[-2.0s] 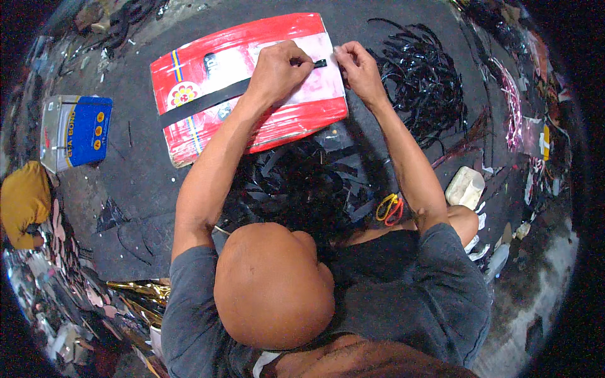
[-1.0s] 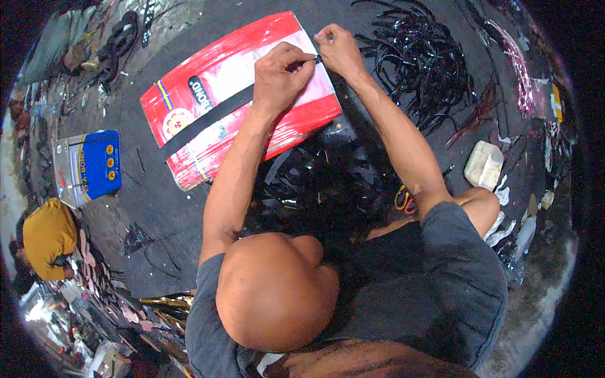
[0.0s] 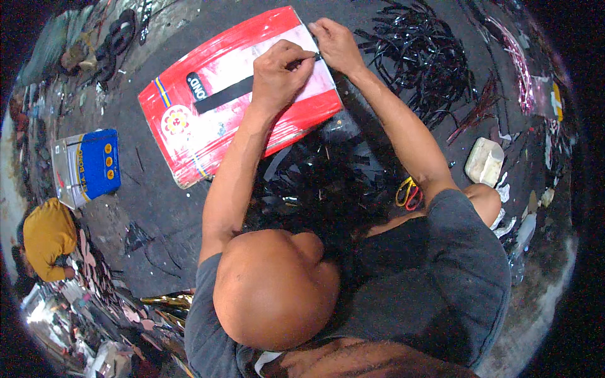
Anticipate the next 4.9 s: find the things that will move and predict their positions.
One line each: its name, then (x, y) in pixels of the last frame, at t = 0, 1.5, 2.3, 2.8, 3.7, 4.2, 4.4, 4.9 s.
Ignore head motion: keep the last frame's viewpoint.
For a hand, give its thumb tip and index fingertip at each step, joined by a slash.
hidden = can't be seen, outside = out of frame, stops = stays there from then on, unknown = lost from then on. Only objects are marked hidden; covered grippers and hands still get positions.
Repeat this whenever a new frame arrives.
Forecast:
black glossy strip: (246, 87) (356, 77) hidden hidden hidden hidden hidden hidden
black glossy strip: hidden hidden hidden (324, 185) (266, 149) (379, 128) (391, 144) (355, 189)
left hand: (311, 59)/(310, 56) (321, 69)/(327, 56) (298, 154)/(281, 160) (326, 184)/(312, 181) (95, 94)/(135, 132) (394, 171)/(337, 153) (385, 167)/(373, 164) (304, 177)/(293, 174)
right hand: (311, 24)/(314, 29) (375, 64)/(378, 65) (321, 145)/(323, 141) (305, 156)/(287, 155) (355, 161)/(356, 152) (393, 137)/(382, 134) (404, 152)/(395, 147) (492, 164)/(489, 157)

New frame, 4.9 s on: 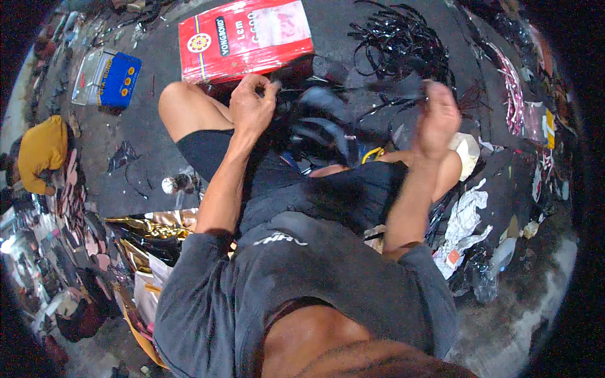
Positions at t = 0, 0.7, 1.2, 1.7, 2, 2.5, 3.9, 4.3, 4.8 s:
black glossy strip: (307, 90) (352, 99) (348, 101) (288, 109) (342, 121) (255, 35) (239, 42) stops
left hand: (274, 86)/(267, 85) (334, 109)/(328, 88) (335, 103)/(330, 94) (299, 94)/(284, 71) (344, 125)/(363, 72) (145, 61)/(140, 64) (296, 30)/(295, 23) stops
right hand: (431, 87)/(427, 81) (411, 61)/(402, 60) (387, 64)/(382, 67) (542, 111)/(534, 108) (338, 108)/(339, 107) (384, 56)/(381, 56) (304, 28)/(305, 22) (307, 27)/(306, 20) (304, 22)/(308, 16)

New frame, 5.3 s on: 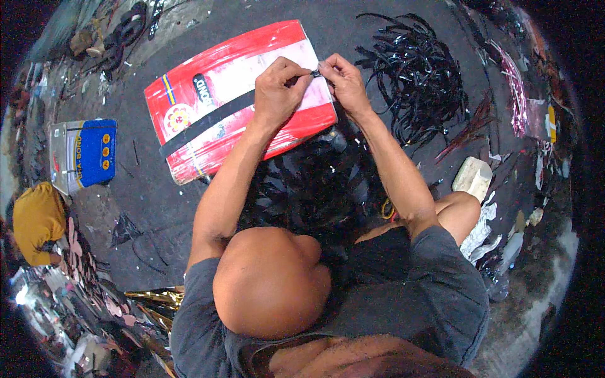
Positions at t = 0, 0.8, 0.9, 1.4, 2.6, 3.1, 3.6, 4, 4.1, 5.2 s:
black glossy strip: (236, 104) (239, 102) (239, 97) (253, 89) (334, 83) (438, 81) hidden hidden hidden hidden
black glossy strip: hidden hidden hidden hidden hidden hidden hidden (343, 164) (302, 149) (228, 104)
left hand: (311, 75)/(309, 71) (314, 79)/(314, 75) (316, 77)/(315, 73) (317, 75)/(317, 71) (315, 76)/(316, 73) (319, 85)/(320, 73) (345, 156)/(347, 114) (296, 183)/(295, 178) (234, 180)/(231, 176) (302, 79)/(299, 70)
right hand: (321, 64)/(323, 73) (322, 54)/(326, 59) (326, 55)/(329, 59) (359, 75)/(365, 78) (345, 74)/(347, 78) (447, 62)/(453, 66) (336, 178)/(332, 170) (387, 155)/(387, 147) (366, 121)/(368, 116) (310, 78)/(310, 68)

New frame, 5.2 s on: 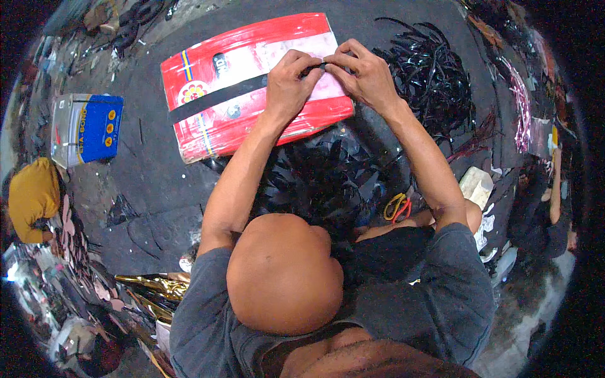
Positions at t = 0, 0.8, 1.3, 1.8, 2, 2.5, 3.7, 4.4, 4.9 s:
black glossy strip: (246, 87) (245, 87) (253, 82) (253, 82) (255, 80) (268, 74) (354, 78) (361, 84) hidden
left hand: (322, 71)/(320, 62) (320, 68)/(316, 64) (329, 64)/(327, 61) (333, 62)/(333, 59) (335, 64)/(335, 60) (336, 64)/(335, 60) (339, 62)/(338, 59) (332, 70)/(338, 64) (334, 75)/(344, 64)
right hand: (331, 70)/(331, 61) (330, 62)/(335, 49) (337, 54)/(342, 63) (340, 35)/(344, 40) (342, 42)/(345, 46) (361, 68)/(365, 73) (364, 67)/(366, 74) (370, 71)/(375, 75) (393, 80)/(395, 85)

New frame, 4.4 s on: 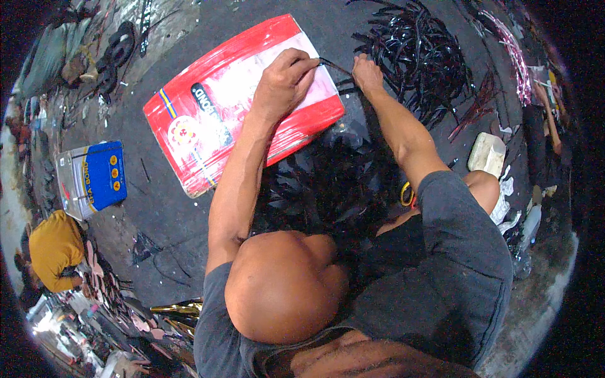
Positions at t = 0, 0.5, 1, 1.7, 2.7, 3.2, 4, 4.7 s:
black glossy strip: hidden hidden (360, 128) (281, 127) (230, 110) (229, 109) (233, 104) (235, 102)
left hand: (312, 71)/(316, 63) (315, 75)/(323, 62) (329, 79)/(333, 66) (178, 131)/(181, 143) (301, 74)/(296, 67) (300, 74)/(295, 68) (304, 66)/(301, 65) (309, 65)/(307, 64)
right hand: (355, 58)/(362, 61) (381, 61)/(385, 66) (371, 129)/(382, 130) (360, 138)/(360, 138) (310, 70)/(310, 61) (314, 70)/(311, 59) (313, 55)/(321, 57) (314, 30)/(323, 33)

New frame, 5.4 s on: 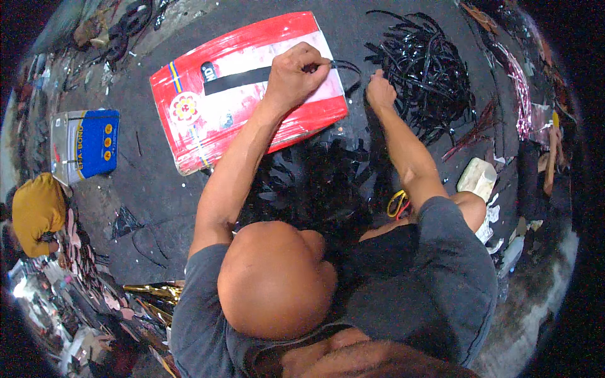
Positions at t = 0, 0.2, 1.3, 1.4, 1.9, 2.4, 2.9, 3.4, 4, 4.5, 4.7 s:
black glossy strip: (263, 75) (266, 74) (353, 99) (358, 95) (408, 94) (401, 126) (451, 189) (407, 231) (400, 255) (390, 246) (390, 247)
left hand: (329, 66)/(326, 66) (330, 64)/(327, 63) (326, 67)/(324, 64) (329, 64)/(325, 59) (371, 100)/(362, 104) (379, 80)/(363, 66) (455, 180)/(455, 132) (403, 235)/(398, 215) (392, 259)/(401, 251) (376, 250)/(378, 248) (378, 250)/(378, 255)
right hand: (371, 77)/(378, 76) (361, 48)/(360, 52) (363, 74)/(367, 78) (368, 72)/(374, 75) (457, 48)/(455, 53) (425, 116)/(413, 101) (466, 186)/(445, 183) (420, 230)/(419, 222) (409, 250)/(412, 246) (401, 242)/(388, 238) (402, 240)/(388, 241)

